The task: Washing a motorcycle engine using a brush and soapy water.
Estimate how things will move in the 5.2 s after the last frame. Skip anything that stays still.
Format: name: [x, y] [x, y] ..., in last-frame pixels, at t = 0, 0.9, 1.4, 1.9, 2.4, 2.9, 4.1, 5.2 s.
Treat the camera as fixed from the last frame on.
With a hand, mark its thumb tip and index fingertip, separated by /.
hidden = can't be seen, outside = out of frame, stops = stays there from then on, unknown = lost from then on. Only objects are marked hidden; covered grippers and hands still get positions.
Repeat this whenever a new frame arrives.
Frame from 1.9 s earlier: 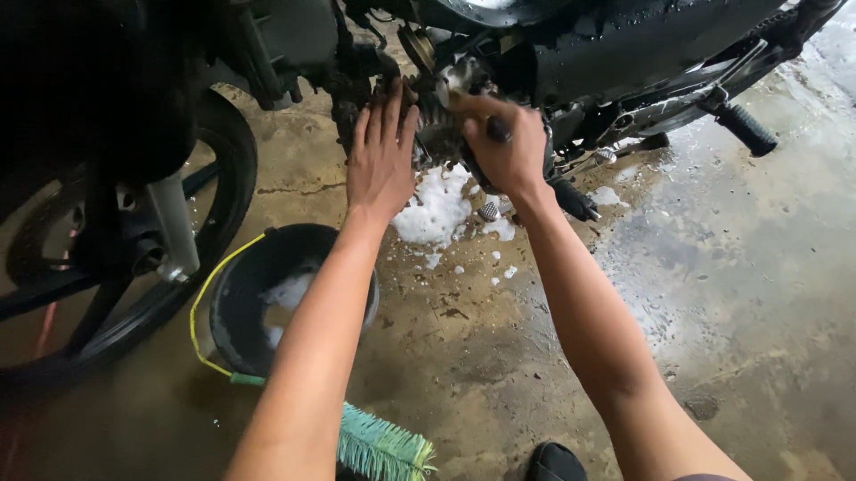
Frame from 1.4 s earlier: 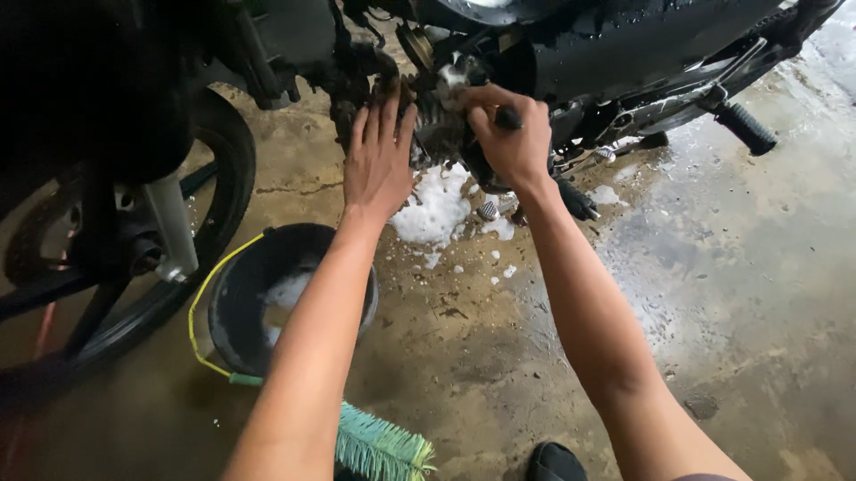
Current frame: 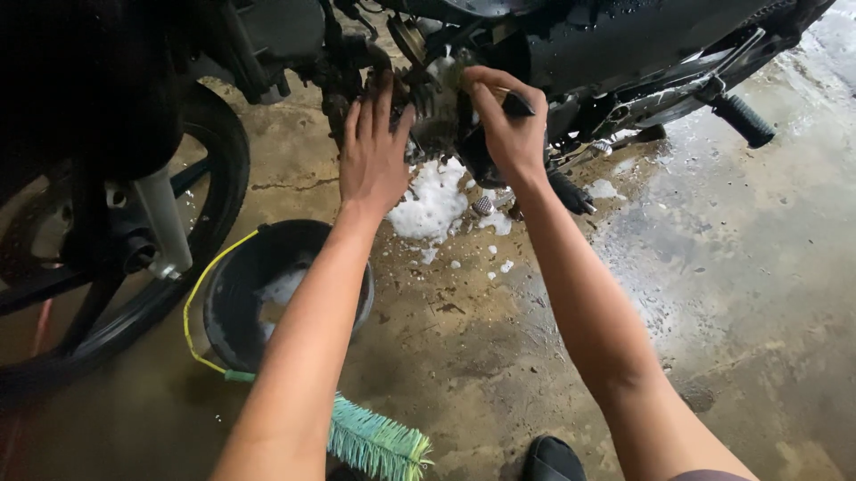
small paintbrush with black handle: [481, 88] [475, 88] [459, 109] [455, 117] [454, 120] [457, 125] [454, 142] [459, 128]
right hand: [476, 91]/[466, 72] [469, 88]/[458, 76] [458, 121]/[444, 105] [452, 128]/[446, 106] [454, 131]/[442, 110] [457, 135]/[450, 113] [456, 155]/[442, 149] [458, 140]/[443, 136]

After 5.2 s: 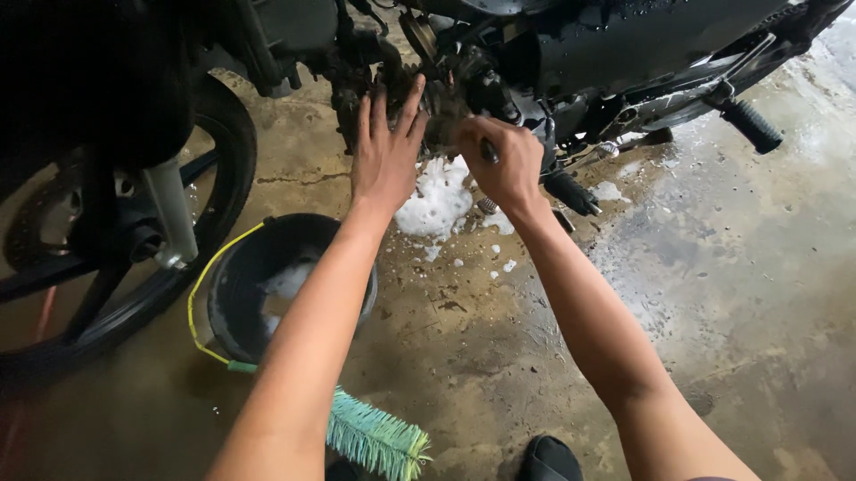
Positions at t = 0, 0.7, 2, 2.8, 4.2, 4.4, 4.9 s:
small paintbrush with black handle: [472, 127] [468, 121] [462, 132] [483, 111] [473, 101] [479, 98] [482, 98]
right hand: [470, 138]/[456, 134] [467, 140]/[457, 126] [462, 145]/[446, 136] [484, 124]/[473, 102] [469, 112]/[456, 94] [475, 113]/[459, 95] [479, 114]/[470, 86]

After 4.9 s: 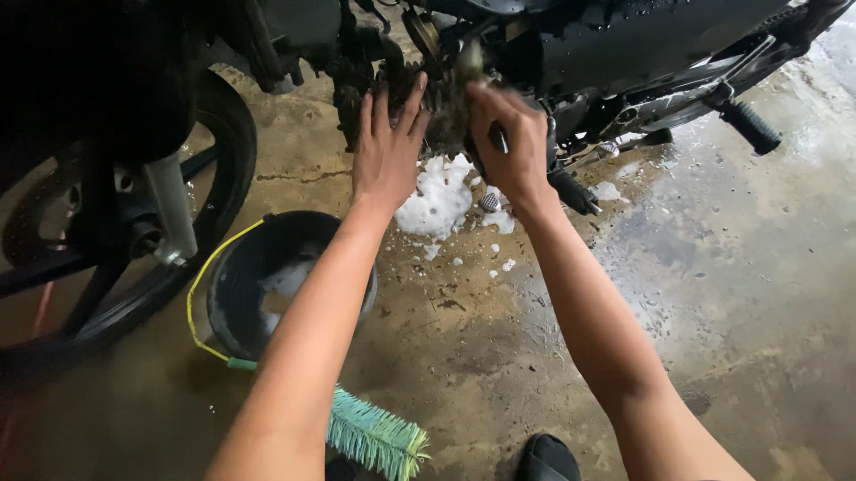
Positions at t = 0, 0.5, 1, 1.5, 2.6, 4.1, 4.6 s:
small paintbrush with black handle: [483, 98] [498, 107] [461, 111] [369, 230] [343, 268] [509, 134] [600, 84]
left hand: [401, 145]/[418, 107] [412, 152]/[418, 126] [366, 216]/[363, 215] [322, 257]/[300, 253] [307, 265]/[303, 270] [443, 133]/[456, 122] [474, 150]/[494, 105]
right hand: [480, 113]/[471, 85] [509, 100]/[494, 100] [498, 95]/[475, 102] [358, 247]/[353, 233] [327, 265]/[337, 274] [509, 132]/[503, 128] [598, 93]/[595, 79]

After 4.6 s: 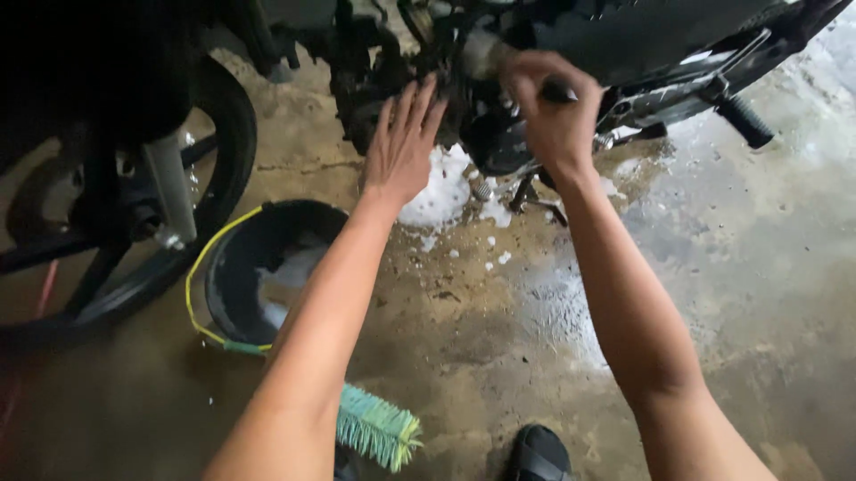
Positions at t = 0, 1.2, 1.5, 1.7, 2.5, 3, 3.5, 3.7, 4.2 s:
small paintbrush with black handle: [516, 72] [488, 74] [493, 70] [479, 85] [470, 102] stops
left hand: [422, 139]/[438, 95] [404, 147]/[414, 98] [401, 153]/[415, 108] [401, 158]/[415, 111] [405, 159]/[417, 110] stops
right hand: [517, 81]/[511, 66] [481, 91]/[474, 68] [478, 98]/[473, 72] [470, 98]/[457, 85] [463, 116]/[460, 93] [461, 111]/[462, 85] [466, 105]/[462, 84] [460, 107]/[456, 93] [461, 106]/[457, 94]

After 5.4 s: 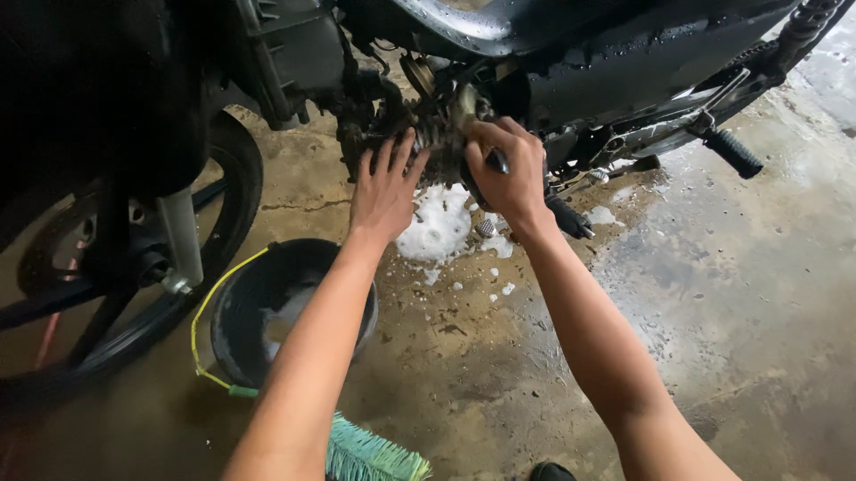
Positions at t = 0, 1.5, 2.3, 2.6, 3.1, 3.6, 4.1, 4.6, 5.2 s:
small paintbrush with black handle: [479, 131] [490, 121] [486, 122] [492, 118] [482, 126] [477, 129] [477, 128] [485, 124] [475, 133]
right hand: [471, 143]/[465, 134] [478, 136]/[472, 129] [477, 133]/[471, 121] [480, 128]/[473, 111] [472, 138]/[468, 131] [468, 142]/[462, 136] [468, 142]/[461, 129] [474, 135]/[470, 120] [464, 152]/[462, 131]

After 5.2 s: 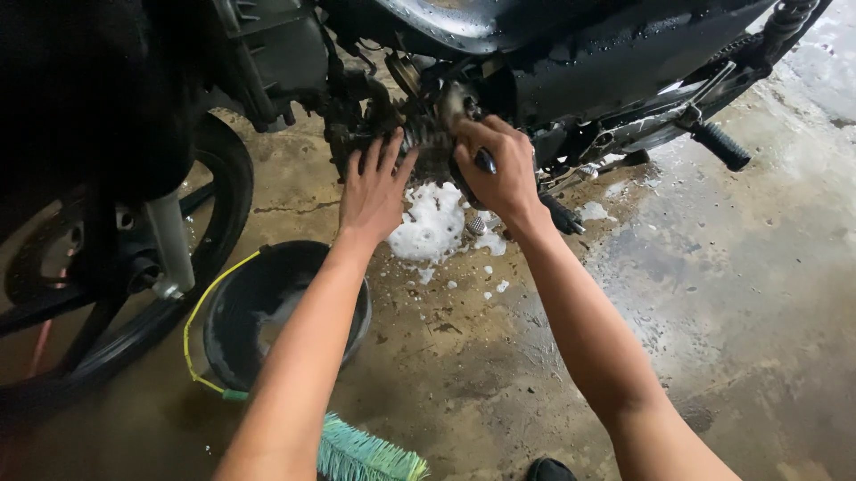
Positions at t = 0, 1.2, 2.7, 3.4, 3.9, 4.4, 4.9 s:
small paintbrush with black handle: [468, 134] [464, 139] [463, 141] [456, 125] [483, 111] [479, 110] [460, 127]
right hand: [457, 152]/[455, 132] [453, 154]/[450, 138] [451, 153]/[448, 130] [447, 138]/[438, 117] [470, 111]/[472, 93] [472, 112]/[473, 95] [455, 130]/[448, 114]

